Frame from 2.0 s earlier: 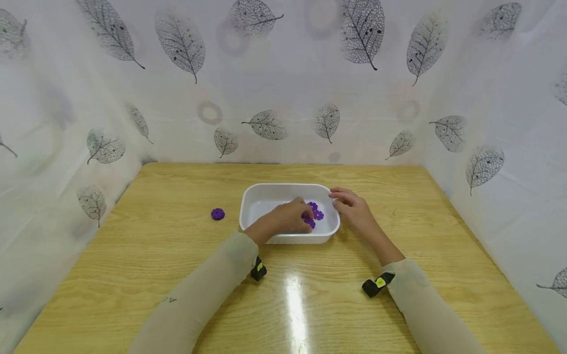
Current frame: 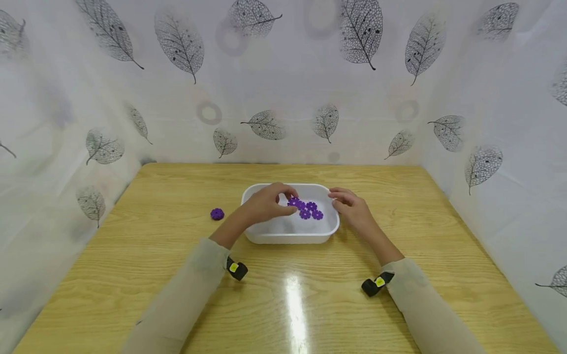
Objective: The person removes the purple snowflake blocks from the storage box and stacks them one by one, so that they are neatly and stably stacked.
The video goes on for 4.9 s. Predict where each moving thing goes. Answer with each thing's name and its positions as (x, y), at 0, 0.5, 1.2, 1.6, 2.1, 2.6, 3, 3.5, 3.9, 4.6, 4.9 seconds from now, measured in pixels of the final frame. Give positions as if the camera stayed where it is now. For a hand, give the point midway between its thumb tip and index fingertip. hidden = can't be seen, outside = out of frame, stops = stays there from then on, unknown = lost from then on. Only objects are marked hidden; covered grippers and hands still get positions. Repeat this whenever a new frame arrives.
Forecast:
purple snowflake block: (293, 203) (256, 189) (220, 198) (217, 206) (217, 210) stops
left hand: (297, 206) (259, 192) (222, 199) (218, 206) (218, 211) (218, 212) (217, 212) (217, 210) (228, 200) (278, 195) (294, 201)

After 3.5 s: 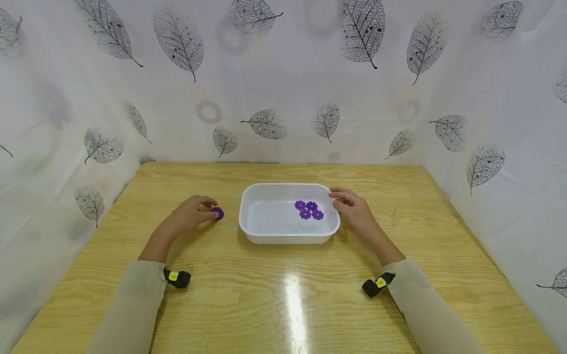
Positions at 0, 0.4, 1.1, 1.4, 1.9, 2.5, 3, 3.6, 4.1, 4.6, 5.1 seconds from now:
purple snowflake block: (306, 213) (306, 213) (306, 213) (306, 213) (306, 213) (306, 214) (306, 215) (306, 215) (307, 217) (301, 195) (261, 196)
left hand: (217, 210) (228, 199) (278, 195) (294, 201) (305, 212) (306, 216) (305, 217) (305, 217) (307, 219) (301, 199) (260, 198)

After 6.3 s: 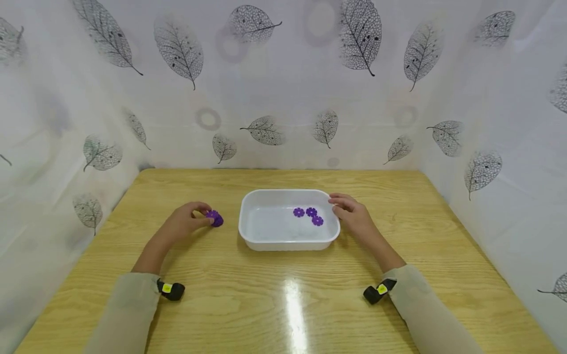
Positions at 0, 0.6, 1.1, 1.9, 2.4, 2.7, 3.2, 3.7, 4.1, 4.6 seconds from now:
left hand: (211, 215) (213, 219) (214, 218) (214, 218) (213, 214) (212, 204) (244, 194) (282, 198) (299, 207) (301, 213)

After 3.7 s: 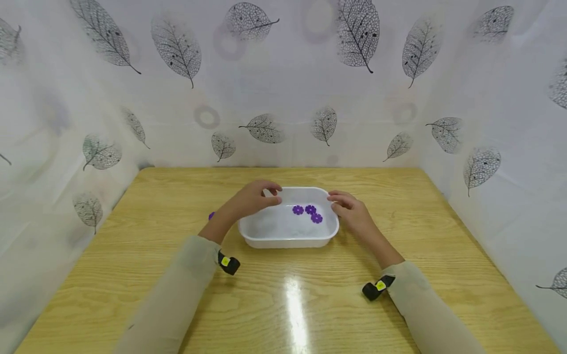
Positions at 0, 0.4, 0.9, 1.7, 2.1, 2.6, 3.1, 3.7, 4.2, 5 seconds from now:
purple snowflake block: (298, 209) (298, 209) (299, 209) (299, 214) (300, 216) (301, 216) (300, 216) (302, 210) (301, 203) (272, 202)
left hand: (281, 196) (298, 205) (300, 211) (299, 216) (301, 218) (301, 218) (301, 219) (304, 212) (303, 206) (273, 205)

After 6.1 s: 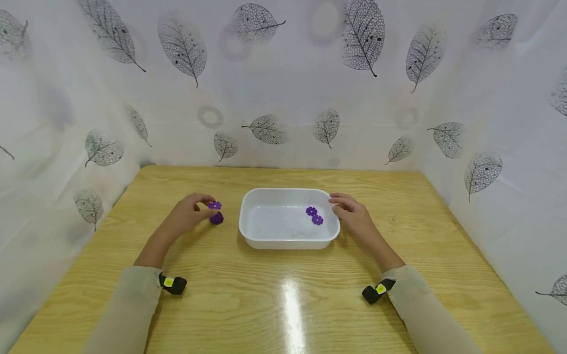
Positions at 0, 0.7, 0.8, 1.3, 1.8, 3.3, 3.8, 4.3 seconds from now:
left hand: (214, 205) (214, 214) (215, 215) (215, 215) (216, 208) (305, 207) (309, 212) (308, 215)

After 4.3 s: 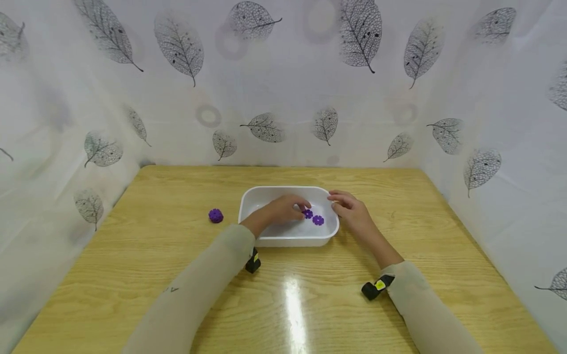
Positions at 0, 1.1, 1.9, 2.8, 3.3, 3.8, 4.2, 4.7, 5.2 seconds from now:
purple snowflake block: (307, 213) (306, 216) (308, 208) (294, 200) (273, 192) (251, 191) (230, 197) (214, 208) (214, 210)
left hand: (307, 213) (307, 217) (309, 210) (296, 201) (275, 192) (252, 192) (230, 197) (214, 207) (213, 211)

